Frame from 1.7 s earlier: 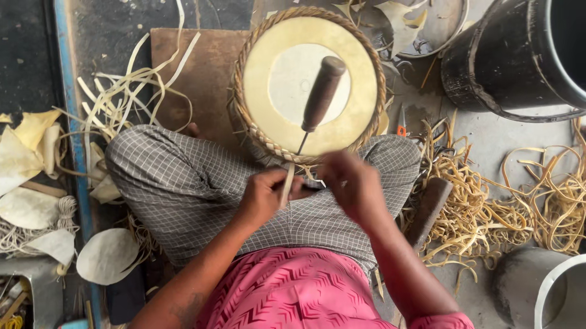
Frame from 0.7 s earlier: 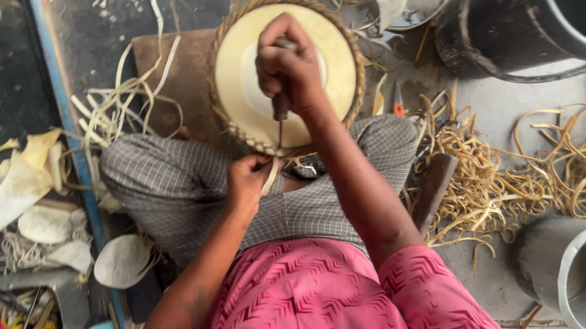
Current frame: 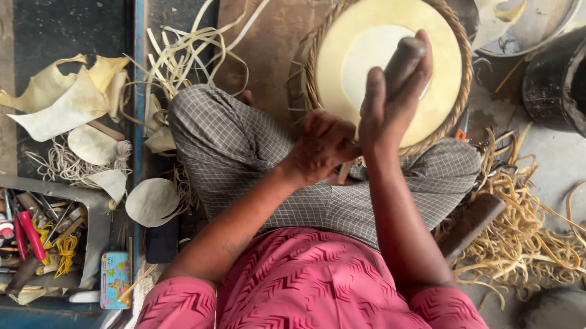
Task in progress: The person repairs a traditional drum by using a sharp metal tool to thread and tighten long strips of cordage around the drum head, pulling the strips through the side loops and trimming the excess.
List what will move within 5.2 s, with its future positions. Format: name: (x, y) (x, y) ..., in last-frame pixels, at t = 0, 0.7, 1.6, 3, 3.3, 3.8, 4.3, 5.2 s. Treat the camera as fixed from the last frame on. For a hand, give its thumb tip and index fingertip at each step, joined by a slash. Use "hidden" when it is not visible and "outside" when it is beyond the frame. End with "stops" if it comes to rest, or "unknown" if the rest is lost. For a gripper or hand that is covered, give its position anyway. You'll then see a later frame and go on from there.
wooden-handled awl: (396, 78) hidden (367, 222) (375, 198) (508, 147) (448, 90) (416, 93) (380, 98)
pale rawhide lacing strip: (344, 172) (370, 117) (399, 135) (375, 110) (375, 110) (375, 110) (375, 110) (332, 186)
left hand: (354, 152)/(366, 149) (359, 157)/(377, 147) (365, 157)/(367, 146) (364, 158)/(360, 145) (373, 150)/(367, 139) (368, 139)/(366, 133) (356, 122)/(359, 115) (355, 177)/(351, 176)
right hand: (402, 50)/(423, 29) (407, 188)/(411, 189) (383, 144)/(388, 142) (376, 217)/(375, 190) (540, 133)/(552, 118) (491, 80)/(487, 57) (410, 70)/(399, 91) (339, 199)/(338, 202)

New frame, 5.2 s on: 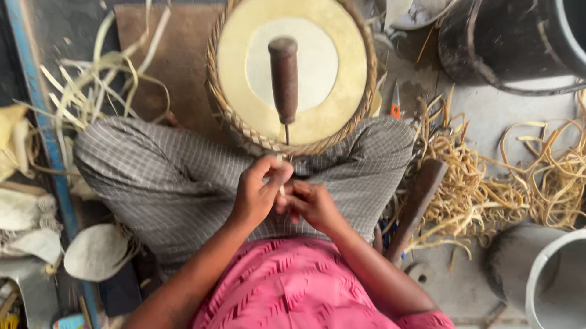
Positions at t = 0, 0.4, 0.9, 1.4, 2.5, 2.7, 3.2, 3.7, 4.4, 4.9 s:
wooden-handled awl: (285, 90) (285, 90) (285, 90) (285, 90) (290, 96) (292, 96) (295, 94) (298, 93) (344, 41) (309, 234)
pale rawhide lacing strip: (281, 186) (275, 176) (273, 178) (274, 171) (272, 168) (272, 168) (276, 164) (283, 161) (295, 119) (295, 119)
left hand: (288, 174)/(287, 174) (276, 174)/(288, 168) (287, 183)/(289, 176) (285, 173)/(286, 168) (279, 164)/(281, 159) (276, 165)/(279, 158) (276, 158)/(276, 154) (284, 153)/(257, 152) (299, 158)/(288, 154) (294, 163)/(295, 152)
right hand: (285, 198)/(285, 201) (292, 199)/(291, 194) (296, 185)/(299, 174) (312, 134)/(320, 117) (294, 30)/(275, 28) (295, 29)/(277, 28) (301, 32)/(284, 35) (300, 41)/(304, 23) (347, 13)/outside (307, 217)/(302, 204)

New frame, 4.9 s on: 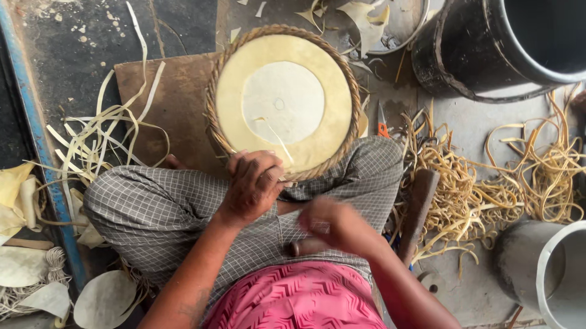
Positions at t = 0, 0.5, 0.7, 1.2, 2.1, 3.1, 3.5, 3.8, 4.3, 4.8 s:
wooden-handled awl: (309, 247) (321, 245) (321, 245) (321, 245) (328, 245) (360, 147) (338, 148) (360, 187) (352, 203) (315, 221)
pale rawhide lacing strip: (279, 142) (279, 146) (287, 159) (282, 153) (290, 142) stops
left hand: (284, 181)/(282, 170) (288, 184)/(275, 175) (290, 184)/(276, 179) (291, 190)/(281, 183) (305, 187)/(290, 167) (299, 183)/(287, 172) (299, 182)/(290, 172) (300, 179)/(294, 168) (297, 175)/(292, 167) (304, 170)/(291, 158)
right hand: (303, 230)/(297, 218) (297, 175)/(302, 167) (293, 171)/(297, 168) (314, 142)/(321, 143) (304, 259)/(296, 247) (401, 142)/(392, 118) (311, 148)/(339, 120) (363, 202)/(350, 177) (350, 215)/(345, 185) (314, 233)/(316, 202)

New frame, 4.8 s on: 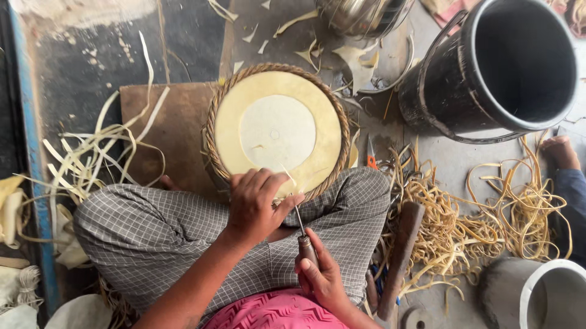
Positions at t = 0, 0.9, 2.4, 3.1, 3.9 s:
wooden-handled awl: (307, 250) (311, 266) (304, 244) (307, 250) (307, 251)
pale rawhide lacing strip: (287, 174) (309, 212) (287, 200) (286, 196) (280, 194)
left hand: (297, 196)/(286, 184) (310, 230)/(299, 225) (286, 201)/(278, 200) (286, 202)/(278, 203) (280, 198)/(272, 198)
right hand: (305, 262)/(308, 231) (321, 233)/(316, 222) (292, 255)/(292, 229) (291, 259)/(292, 232) (293, 261)/(295, 231)

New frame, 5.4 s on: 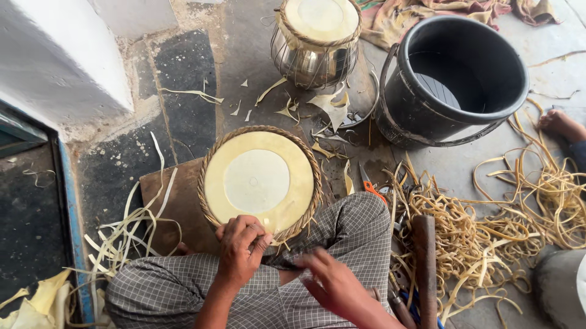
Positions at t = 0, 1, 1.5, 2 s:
pale rawhide lacing strip: (277, 243) (255, 262) (270, 253) (278, 253)
left hand: (272, 237)/(264, 235) (265, 258)/(263, 243) stops
right hand: (306, 289)/(302, 268) (297, 255)/(283, 261) (278, 253)/(267, 260) (291, 260)/(287, 273)

